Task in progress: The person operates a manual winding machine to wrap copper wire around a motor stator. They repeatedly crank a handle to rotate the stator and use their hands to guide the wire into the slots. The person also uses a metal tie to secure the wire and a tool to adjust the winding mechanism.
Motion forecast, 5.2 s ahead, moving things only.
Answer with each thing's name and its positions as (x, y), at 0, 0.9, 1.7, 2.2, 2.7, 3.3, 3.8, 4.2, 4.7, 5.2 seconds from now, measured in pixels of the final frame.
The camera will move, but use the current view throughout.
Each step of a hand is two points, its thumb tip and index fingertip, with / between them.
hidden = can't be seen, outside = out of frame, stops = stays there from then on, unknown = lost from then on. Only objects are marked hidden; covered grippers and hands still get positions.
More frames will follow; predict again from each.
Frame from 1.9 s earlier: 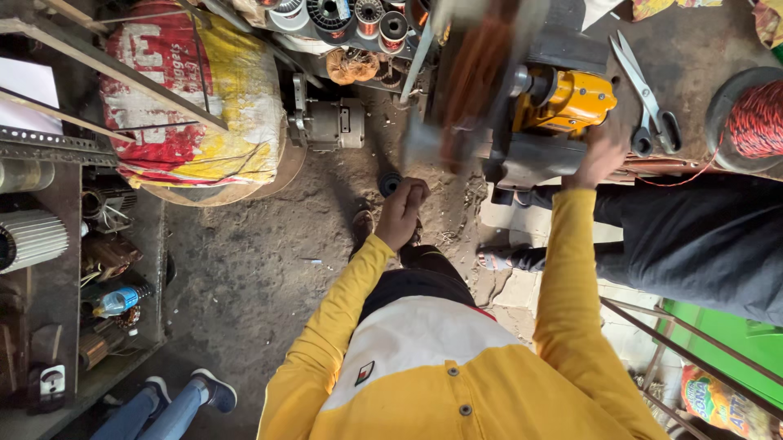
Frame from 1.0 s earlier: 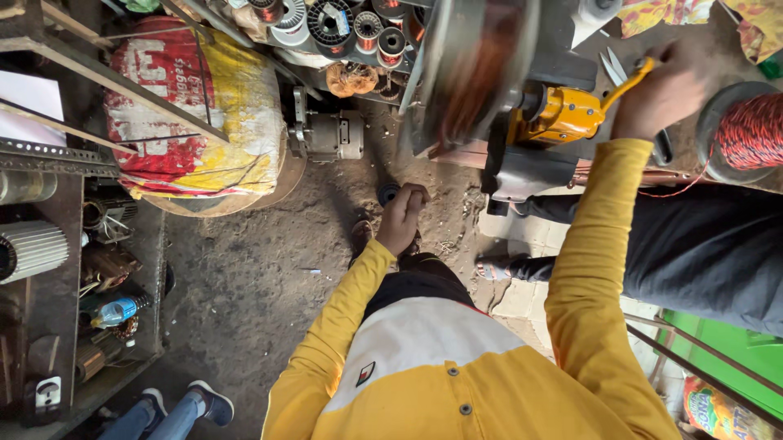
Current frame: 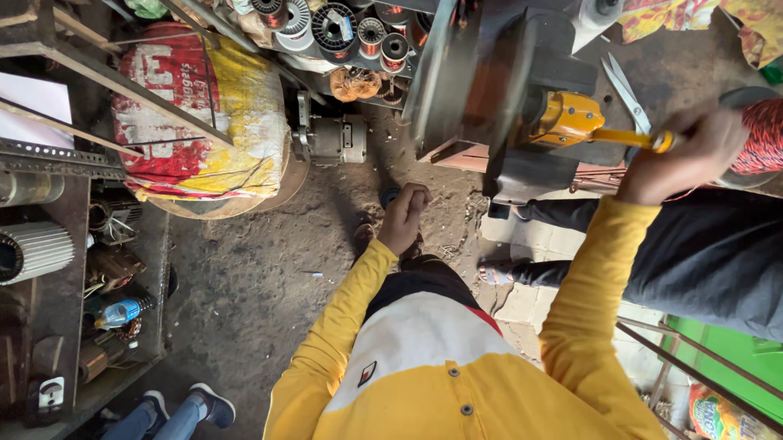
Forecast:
yellow winder crank handle: (634, 138) (578, 164) (611, 84) (580, 162) (640, 116) (589, 140) (617, 167) (633, 95) (583, 141) (623, 160)
right hand: (677, 112)/(673, 138) (589, 161)/(584, 182) (625, 73)/(626, 73) (582, 170)/(589, 181) (693, 80)/(681, 100) (582, 135)/(587, 134) (677, 154)/(661, 178) (682, 55)/(665, 67) (580, 149)/(581, 147) (678, 145)/(668, 167)

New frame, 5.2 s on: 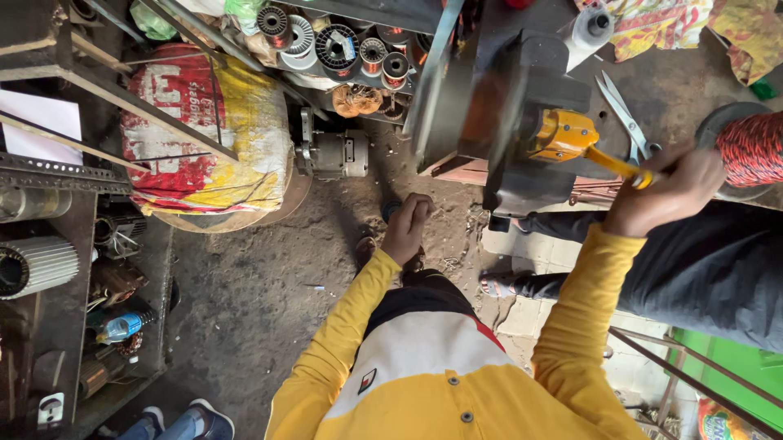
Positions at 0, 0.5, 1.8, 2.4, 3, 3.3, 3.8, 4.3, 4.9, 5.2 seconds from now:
winding frame with copper coil: (480, 98) (470, 93) (467, 94) (469, 98) (468, 111) (473, 98) (482, 85) (495, 89) (495, 149) (495, 149)
yellow winder crank handle: (618, 166) (604, 99) (597, 101) (590, 182) (634, 113) (613, 103) (598, 127) (588, 144) (596, 167) (596, 167)
left hand: (425, 206)/(428, 206) (424, 207)/(428, 207) (423, 205)/(427, 205) (425, 202)/(429, 201) (425, 203)/(429, 203) (427, 202)/(431, 205) (427, 201)/(431, 200) (428, 203)/(430, 204) (425, 217)/(431, 214) (425, 226)/(429, 224)
right hand: (671, 150)/(662, 173) (611, 88)/(616, 88) (609, 88)/(609, 91) (618, 177)/(609, 207) (646, 104)/(672, 111) (616, 84)/(631, 87) (597, 113)/(596, 113) (569, 149)/(581, 139) (538, 224)/(552, 207) (482, 249)/(469, 225)

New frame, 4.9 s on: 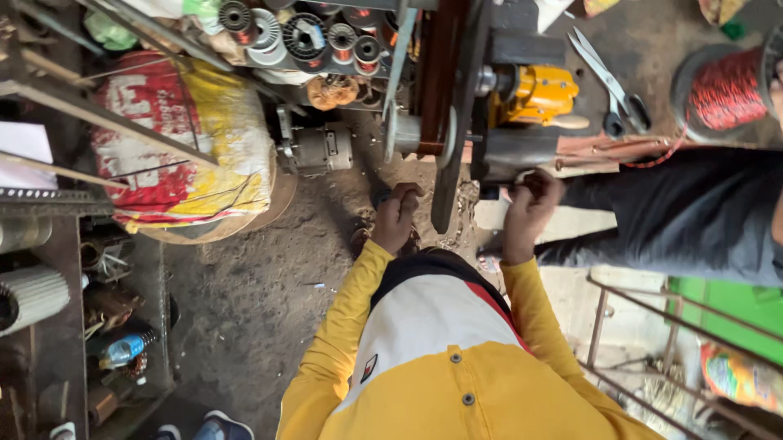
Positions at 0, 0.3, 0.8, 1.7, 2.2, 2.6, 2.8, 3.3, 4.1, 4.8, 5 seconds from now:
winding frame with copper coil: (438, 83) (438, 83) (438, 83) (438, 83) (438, 83) (454, 98) (473, 92) (473, 92) (461, 66) (462, 66) (472, 70)
yellow winder crank handle: (566, 121) (566, 121) (566, 121) (566, 121) (566, 121) (566, 121) (566, 121) (566, 121) (566, 121) (580, 123) (605, 104)
left hand: (411, 195)/(417, 191) (412, 204)/(416, 202) (407, 199)/(412, 200) (407, 230)/(409, 228) (366, 137)/(367, 100) (418, 196)/(423, 185) (402, 206)/(407, 198) (394, 166)/(396, 152) (423, 134)/(419, 132) (443, 142)/(426, 139) (455, 145)/(436, 143)
right hand: (523, 187)/(535, 168) (470, 216)/(455, 195) (550, 166)/(545, 156) (419, 212)/(427, 177) (423, 217)/(416, 207) (405, 221)/(403, 211) (408, 223)/(407, 204) (436, 197)/(427, 183) (432, 238)/(419, 222) (586, 123)/(583, 102) (633, 92)/(634, 77)

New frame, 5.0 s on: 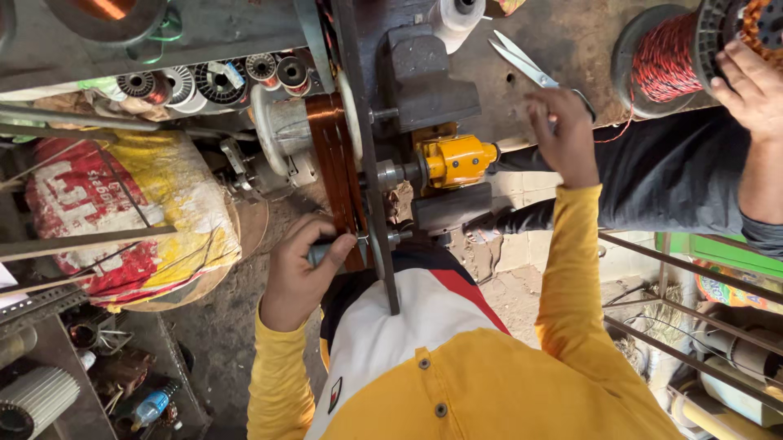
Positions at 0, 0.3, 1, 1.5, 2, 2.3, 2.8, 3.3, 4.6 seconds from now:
winding frame with copper coil: (340, 177) (352, 170) (335, 163) (334, 162) (335, 167) (342, 172) (358, 147) (347, 171) (362, 177)
short white tie string: hidden hidden hidden hidden hidden hidden (475, 70) (427, 173) (388, 215)
red and yellow patterned cloth: hidden outside outside outside outside outside (511, 0) stops
left hand: (352, 239)/(335, 239) (361, 235)/(343, 238) (312, 206)/(307, 177) (314, 201)/(314, 181) (320, 204)/(316, 187) (318, 206)/(317, 187) (343, 217)/(322, 187) (383, 285)/(376, 265) (373, 223)/(357, 220)
right hand: (531, 113)/(527, 98) (521, 49)/(522, 34) outside outside outside outside (508, 158)/(483, 151) (422, 267)/(404, 255) (415, 220)/(406, 207)

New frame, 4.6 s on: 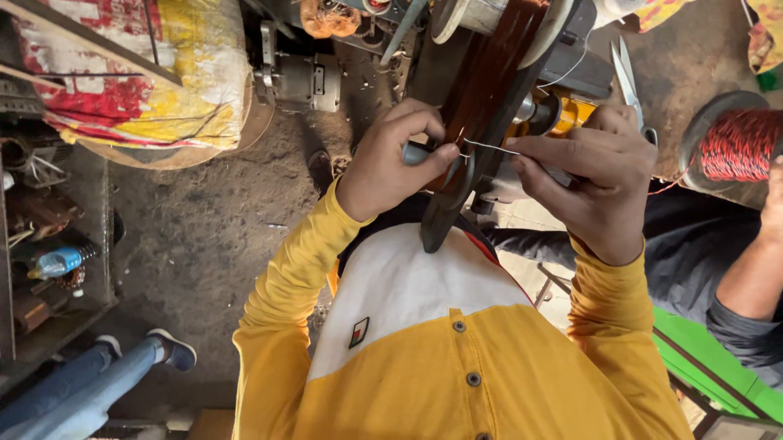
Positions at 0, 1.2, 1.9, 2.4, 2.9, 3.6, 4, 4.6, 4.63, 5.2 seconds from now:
winding frame with copper coil: (489, 92) (497, 90) (490, 73) stops
short white tie string: (492, 147) (474, 142) (468, 119) (462, 121) (448, 122) (454, 135) (465, 123) (459, 134) stops
left hand: (452, 154)/(435, 144) (446, 146)/(455, 140) (436, 100)/(436, 101) (433, 114)/(433, 107) (434, 131)/(440, 109) (428, 143)/(431, 134) (452, 146)/(460, 124) (442, 137)/(432, 127) (439, 135)/(430, 125) (440, 138)/(440, 125)
right hand: (517, 166)/(521, 146) (490, 161)/(493, 152) (488, 145)/(497, 130) (476, 137)/(481, 124) (459, 132)/(466, 119) (469, 144)/(478, 129) (472, 148)/(482, 136) (483, 145)/(486, 133) (482, 146)/(486, 134) (475, 151)/(478, 133)

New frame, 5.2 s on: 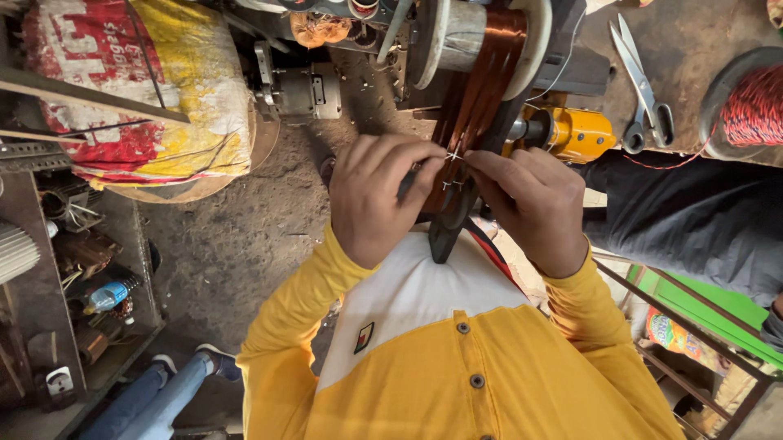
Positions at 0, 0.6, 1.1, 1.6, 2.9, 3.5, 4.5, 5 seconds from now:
short white tie string: (453, 155) (453, 146) (435, 154) (448, 145) (456, 158) (459, 165) (450, 156) (455, 159)
left hand: (435, 163)/(434, 150) (434, 165)/(436, 155) (431, 164)/(425, 157) (430, 159)/(428, 129) (446, 160)/(442, 140) (448, 177)/(443, 160) (441, 164)/(434, 151) (435, 167)/(437, 148)
right hand: (473, 169)/(474, 153) (467, 142)/(465, 127) (449, 169)/(447, 148) (459, 155)/(458, 145) (467, 159)/(469, 151) (464, 169)/(468, 157) (473, 174)/(467, 155) (471, 176)/(464, 141)

